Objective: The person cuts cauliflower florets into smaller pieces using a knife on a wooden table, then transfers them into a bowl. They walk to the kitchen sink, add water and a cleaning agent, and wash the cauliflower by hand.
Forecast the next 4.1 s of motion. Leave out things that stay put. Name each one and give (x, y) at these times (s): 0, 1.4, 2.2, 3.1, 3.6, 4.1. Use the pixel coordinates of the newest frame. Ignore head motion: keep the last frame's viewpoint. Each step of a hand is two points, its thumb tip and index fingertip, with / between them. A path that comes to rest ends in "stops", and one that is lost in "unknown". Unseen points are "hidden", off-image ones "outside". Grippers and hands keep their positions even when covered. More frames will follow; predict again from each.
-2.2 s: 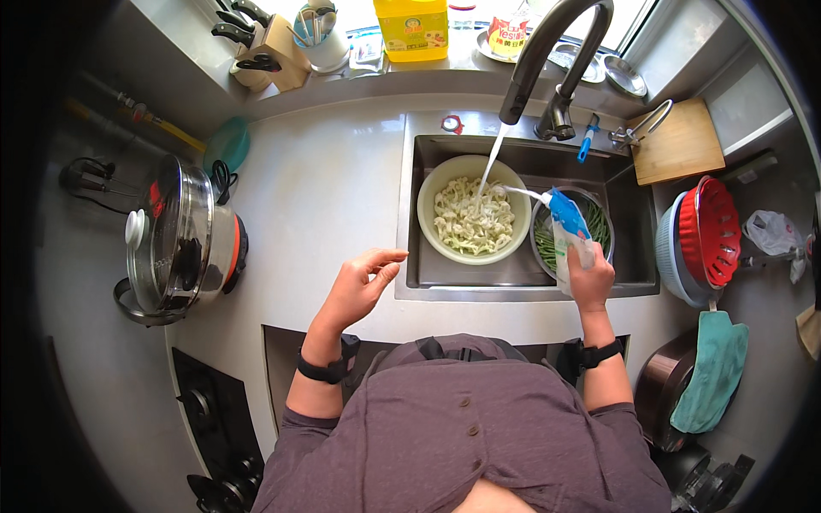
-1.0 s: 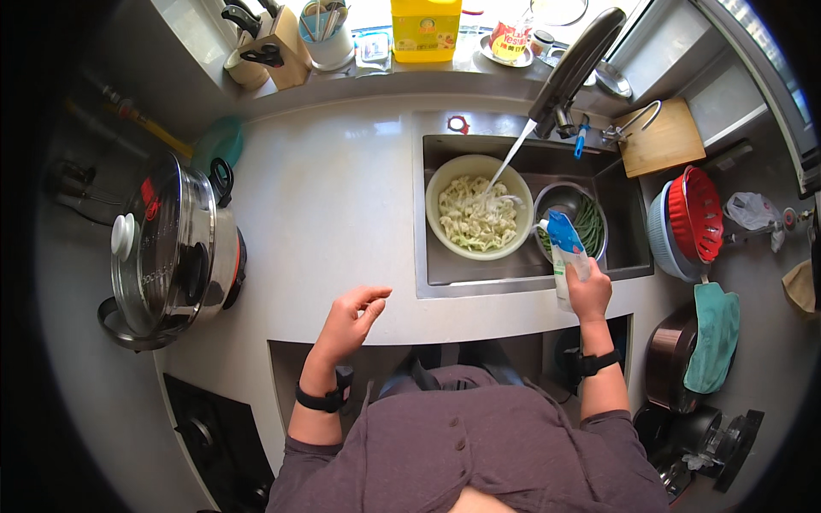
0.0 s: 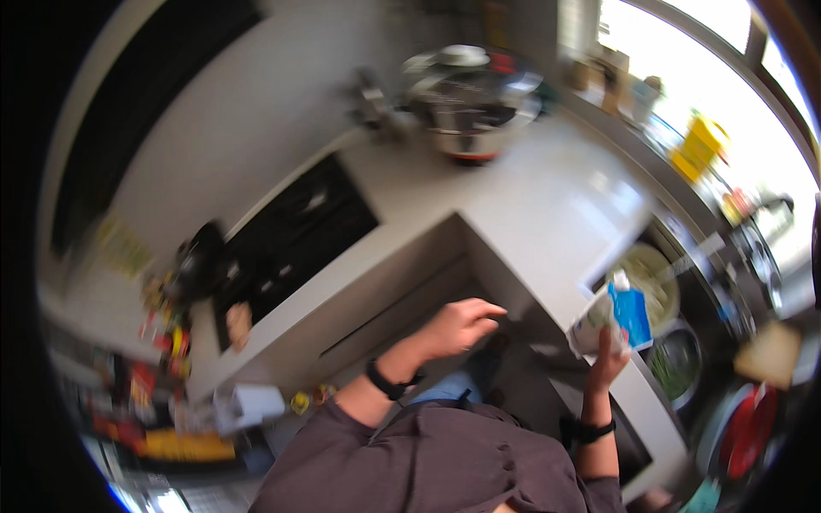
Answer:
blue and white spouted pouch: (613, 319) (182, 363) hidden hidden hidden (236, 349)
cauliflower florets: (649, 295) (649, 295) (649, 295) (649, 295) (649, 295) (624, 302)
left hand: (492, 323)/(501, 307) (194, 367)/(195, 366) (297, 280)/(299, 273) (630, 79)/(632, 79) (652, 258)/(640, 259) (627, 293)/(608, 282)
right hand: (604, 332)/(606, 325) (307, 360)/(300, 349) (453, 380)/(455, 369) (768, 369)/(763, 368) (674, 309)/(670, 310) (639, 302)/(644, 308)

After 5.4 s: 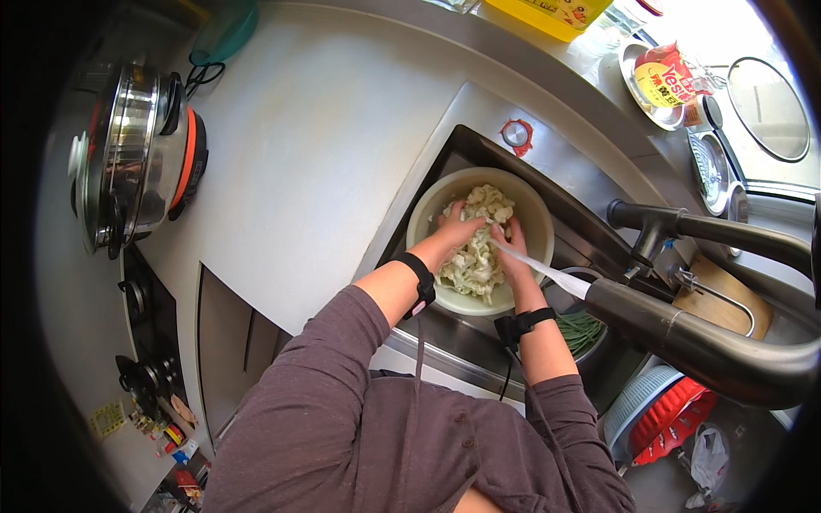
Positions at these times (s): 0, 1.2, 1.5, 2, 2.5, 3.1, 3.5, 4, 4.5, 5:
left hand: (481, 221)/(461, 202) (490, 259)/(487, 247) (486, 257)/(485, 247) (468, 235)/(463, 225) (485, 220)/(469, 204) (492, 220)/(486, 212) (477, 227)/(451, 217) (473, 227)/(445, 209) (478, 223)/(453, 194) (473, 227)/(456, 207)
right hand: (492, 228)/(509, 215) (496, 251)/(492, 245) (497, 253)/(496, 250) (524, 242)/(524, 234) (497, 231)/(502, 217) (495, 225)/(496, 213) (499, 231)/(515, 223) (501, 230)/(516, 220) (511, 231)/(520, 217) (513, 250)/(515, 234)

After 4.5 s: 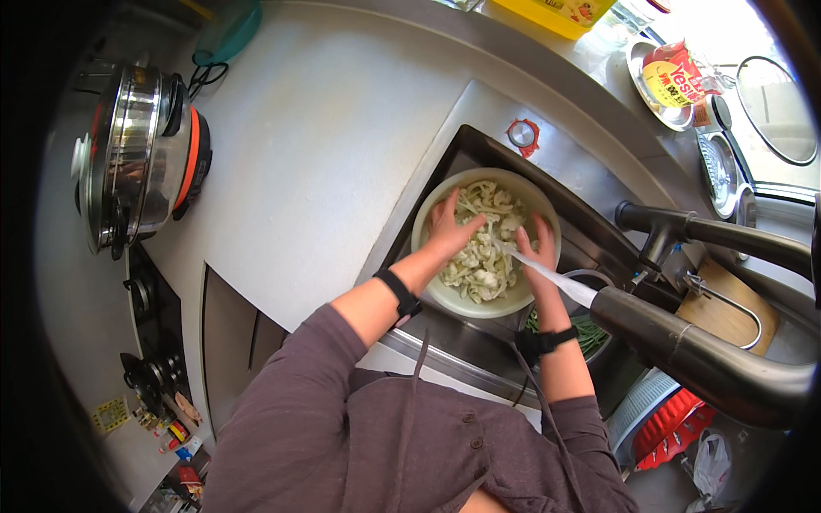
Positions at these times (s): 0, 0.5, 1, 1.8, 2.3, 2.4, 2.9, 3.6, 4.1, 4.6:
left hand: (484, 224)/(460, 195) (479, 228)/(462, 207) (481, 235)/(468, 214) (486, 235)/(462, 221) (485, 230)/(457, 210) (493, 233)/(463, 214) (486, 223)/(462, 204) (482, 240)/(473, 222) (494, 247)/(491, 238) (490, 256)/(487, 254)
right hand: (517, 232)/(527, 218) (520, 251)/(522, 235) (520, 245)/(516, 233) (500, 241)/(514, 232) (504, 238)/(518, 228) (502, 235)/(506, 232) (502, 228)/(511, 225) (499, 239)/(507, 228) (496, 257)/(505, 247) (492, 269)/(498, 259)

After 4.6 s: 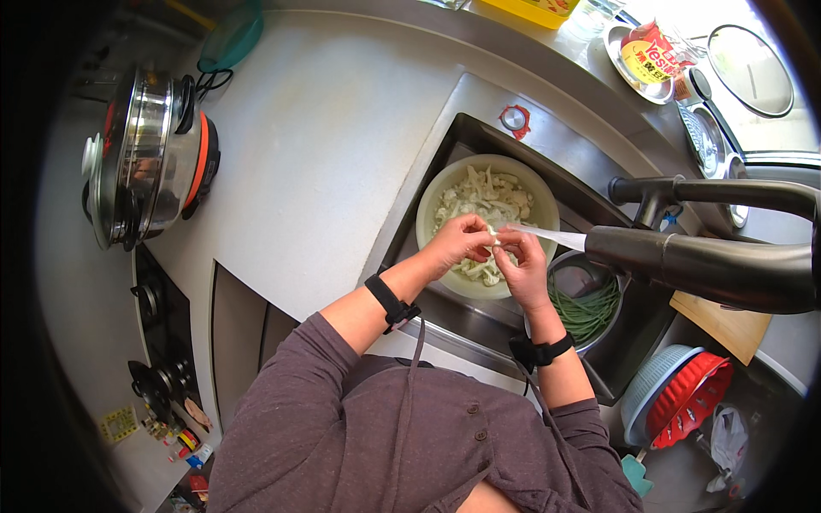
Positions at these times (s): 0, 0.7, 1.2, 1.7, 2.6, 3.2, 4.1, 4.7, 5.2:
left hand: (492, 237)/(490, 236) (488, 262)/(487, 267) (489, 205)/(466, 192) (489, 208)/(468, 193) (480, 215)/(466, 201) (478, 215)/(459, 194) (481, 227)/(464, 211) (471, 231)/(449, 209) (472, 233)/(447, 206)
right hand: (495, 249)/(499, 239) (507, 269)/(507, 262) (497, 208)/(510, 192) (500, 214)/(512, 203) (524, 227)/(519, 219) (524, 232)/(533, 219) (509, 230)/(512, 218) (471, 256)/(481, 225) (501, 245)/(500, 221)

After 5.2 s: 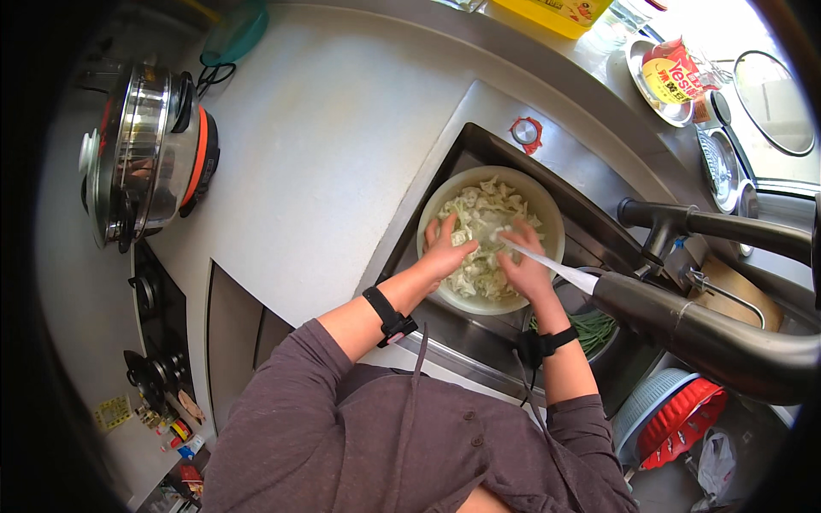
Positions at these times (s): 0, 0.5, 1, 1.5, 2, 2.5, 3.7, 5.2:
left hand: (474, 244)/(450, 214) (484, 229)/(480, 213) (485, 255)/(506, 231) (488, 251)/(477, 228) (491, 254)/(477, 234) (487, 245)/(468, 229) (485, 240)/(487, 226) (509, 209)/(498, 196)
right hand: (503, 259)/(504, 234) (503, 242)/(507, 230) (496, 242)/(498, 236) (503, 249)/(509, 240) (496, 249)/(514, 242) (505, 249)/(520, 251) (565, 264)/(563, 255) (505, 216)/(505, 206)

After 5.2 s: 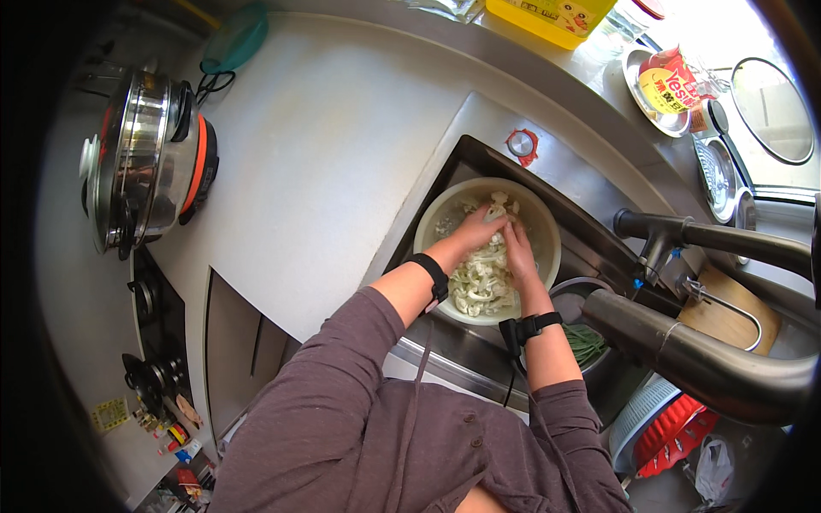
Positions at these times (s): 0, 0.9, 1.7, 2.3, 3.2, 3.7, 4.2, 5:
cauliflower florets: (485, 259) (487, 258) (486, 244) (486, 243) (488, 254) (489, 261) (489, 255) (485, 249)
left hand: (506, 220)/(495, 206) (475, 232)/(463, 218) (473, 256)/(457, 227) (472, 252)/(453, 228) (482, 228)/(478, 221) (494, 234)/(497, 233) (488, 241)/(478, 231) (481, 245)/(478, 227)
right hand: (502, 227)/(502, 217) (528, 258)/(531, 242) (462, 293)/(464, 263) (484, 268)/(479, 250) (520, 248)/(527, 232) (503, 258)/(509, 235) (511, 253)/(509, 242) (487, 262)/(500, 234)

